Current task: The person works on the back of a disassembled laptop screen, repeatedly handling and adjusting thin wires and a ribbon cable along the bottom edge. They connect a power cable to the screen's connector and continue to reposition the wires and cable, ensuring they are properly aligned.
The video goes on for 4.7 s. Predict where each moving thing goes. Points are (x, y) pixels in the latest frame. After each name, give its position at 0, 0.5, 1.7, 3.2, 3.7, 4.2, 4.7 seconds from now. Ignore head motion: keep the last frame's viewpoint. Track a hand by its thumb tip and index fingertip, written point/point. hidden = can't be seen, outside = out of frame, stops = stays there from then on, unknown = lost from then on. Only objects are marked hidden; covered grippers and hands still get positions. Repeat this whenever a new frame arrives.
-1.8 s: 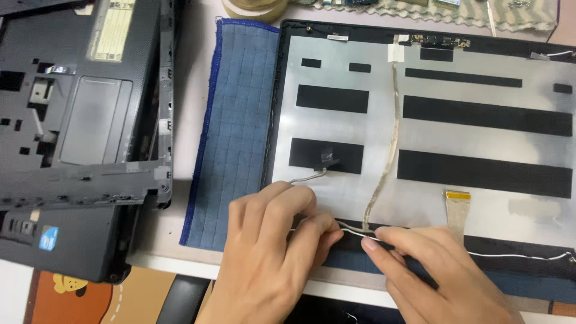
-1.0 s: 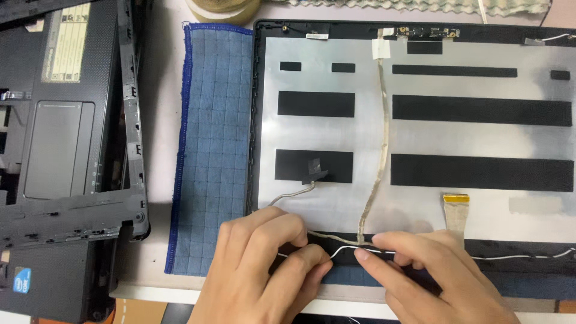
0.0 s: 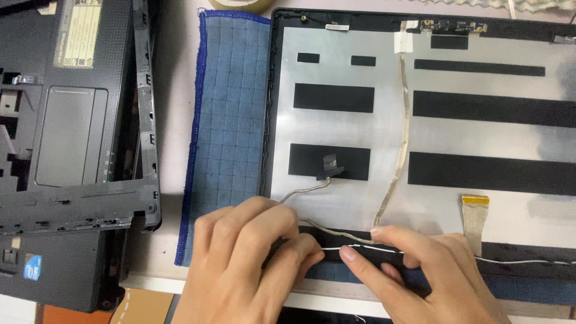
thin white wire: (380, 248) (381, 251) (376, 252) (374, 257) (357, 252) (351, 252) (350, 249)
left hand: (320, 242)/(308, 247) (312, 242)/(299, 248) (284, 260)/(283, 247) (276, 272)/(258, 260) (258, 273)/(244, 263) (259, 257)/(248, 258) (266, 250)/(261, 256)
right hand: (352, 255)/(381, 226) (357, 278)/(372, 239) (395, 277)/(338, 253) (388, 266)/(332, 251) (375, 274)/(313, 248) (396, 264)/(309, 247) (381, 270)/(304, 251)

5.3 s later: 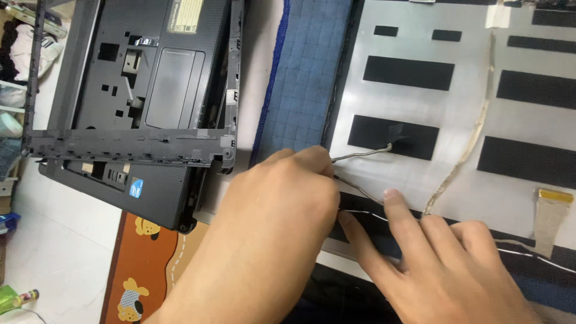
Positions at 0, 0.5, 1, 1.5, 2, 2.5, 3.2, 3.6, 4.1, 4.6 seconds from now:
thin white wire: (383, 219) (387, 222) (364, 223) hidden hidden hidden hidden (323, 219) (345, 220) (366, 221)
black sleeved cable: hidden hidden (294, 262) (273, 240) (272, 237) (285, 223) (278, 245) (278, 241) (307, 280) (319, 277)
left hand: (293, 212)/(306, 218) (309, 224)/(318, 208) (296, 235)/(291, 217) (278, 220)/(279, 213) (274, 221)/(270, 222) (281, 234)/(284, 230) (284, 231)/(282, 232) (284, 226)/(281, 227) (299, 225)/(302, 235) (307, 218)/(296, 242)
right hand: (390, 248)/(345, 210) (417, 238)/(343, 212) (390, 247)/(345, 206) (406, 240)/(348, 205) (386, 238)/(349, 205) (377, 239)/(341, 203) (382, 239)/(335, 213) (377, 238)/(330, 213) (382, 236)/(331, 205) (401, 244)/(341, 204)

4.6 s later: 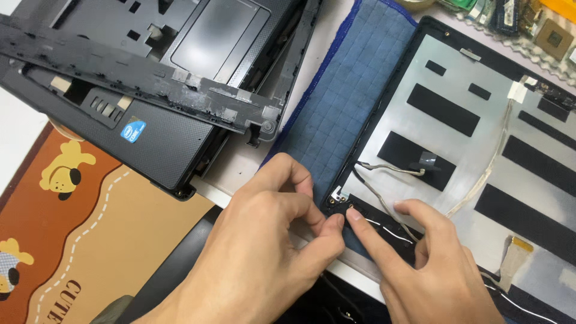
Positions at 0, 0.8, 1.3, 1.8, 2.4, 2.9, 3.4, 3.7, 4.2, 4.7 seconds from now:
thin white wire: (400, 238) (414, 233) (421, 237) (437, 250) stops
black sleeved cable: (328, 283) (335, 281) (351, 282) (330, 276) (370, 288) (356, 291) stops
left hand: (338, 223)/(317, 244) (348, 226)/(325, 239) (344, 251)/(324, 262) (321, 253)/(320, 251) (350, 241)/(346, 228) (328, 237)/(343, 229) (332, 212)/(332, 201) (336, 217)/(328, 205) (340, 209)/(328, 201) (390, 257)/(372, 222)
right hand: (396, 265)/(353, 216) (416, 263)/(355, 217) (410, 253)/(355, 216) (453, 273)/(428, 224) (447, 271)/(423, 243) (472, 266)/(443, 244) (454, 269)/(451, 255) (436, 269)/(437, 259) (468, 258)/(473, 252) (508, 260)/(510, 257)

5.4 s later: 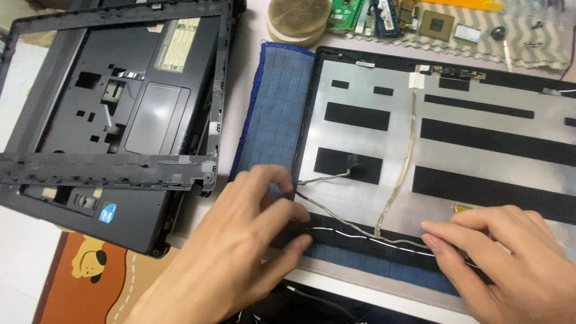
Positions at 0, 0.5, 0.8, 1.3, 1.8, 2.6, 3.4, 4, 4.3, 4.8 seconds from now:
black sleeved cable: (292, 289) (291, 290) (289, 290) (298, 289) (285, 285) (297, 290) (295, 313) outside outside outside
left hand: (309, 241)/(299, 223) (292, 234)/(285, 231) (288, 232)/(281, 231) (294, 230)/(283, 228) (292, 228)/(286, 227) (270, 222)/(283, 232) (282, 285)/(264, 272) (287, 278)/(276, 263) (287, 271)/(280, 263) (291, 268)/(284, 265)
right hand: (432, 235)/(426, 226) (358, 263)/(353, 248) (328, 255)/(319, 248) (336, 260)/(315, 239) (363, 255)/(312, 236) (361, 259)/(314, 248) (296, 275)/(275, 266) (281, 280)/(282, 275) (289, 276)/(284, 272) (296, 273)/(287, 271)

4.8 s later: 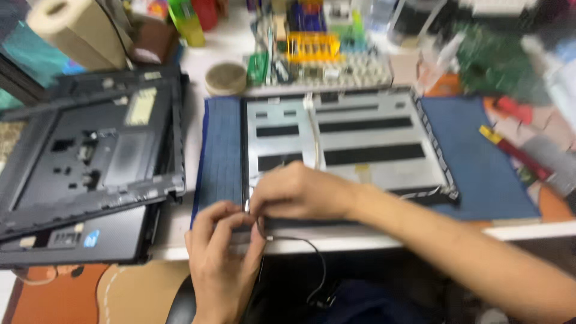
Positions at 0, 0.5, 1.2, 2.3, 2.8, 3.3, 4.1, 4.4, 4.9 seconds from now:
black sleeved cable: (292, 238) (281, 237) (261, 242) (264, 238) (279, 230) (277, 233) (266, 228) stops
left hand: (257, 226)/(251, 222) (258, 227)/(251, 223) (256, 222)/(251, 204) (256, 213)/(251, 213) (243, 210)/(250, 213) (259, 216)/(251, 204) (240, 218)/(250, 205) (243, 210)/(251, 205) (240, 209)/(250, 203)
right hand: (258, 214)/(251, 215) (258, 206)/(255, 207) (253, 200)/(254, 203) (275, 253)/(267, 236) (289, 242)/(289, 241) (282, 238)/(281, 233) (267, 228)/(271, 225) stops

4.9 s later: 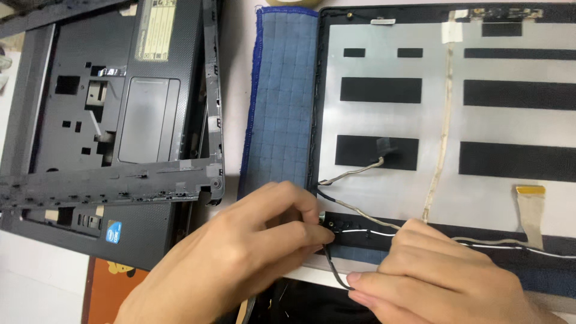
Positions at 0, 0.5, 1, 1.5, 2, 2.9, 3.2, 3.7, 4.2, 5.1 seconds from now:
black sleeved cable: (347, 287) (347, 284) (344, 281) (370, 264) (367, 268) (371, 274) (371, 283) (376, 285) (375, 272) (375, 272)
left hand: (304, 248)/(323, 238) (304, 225)/(310, 224) (319, 248)/(318, 232) (312, 260)/(317, 244) (324, 264)/(316, 235) (318, 257)/(308, 235) (319, 259)/(305, 237) (291, 261)/(301, 239) (354, 195)/(348, 168) (351, 237)/(349, 197)
right hand: (347, 288)/(351, 283) (348, 283)/(347, 275) (356, 280)/(345, 277) (401, 278)/(384, 269) (401, 281)/(375, 270) (391, 277)/(378, 267) (395, 294)/(378, 274) (440, 252)/(427, 233) (568, 195)/(548, 176) outside

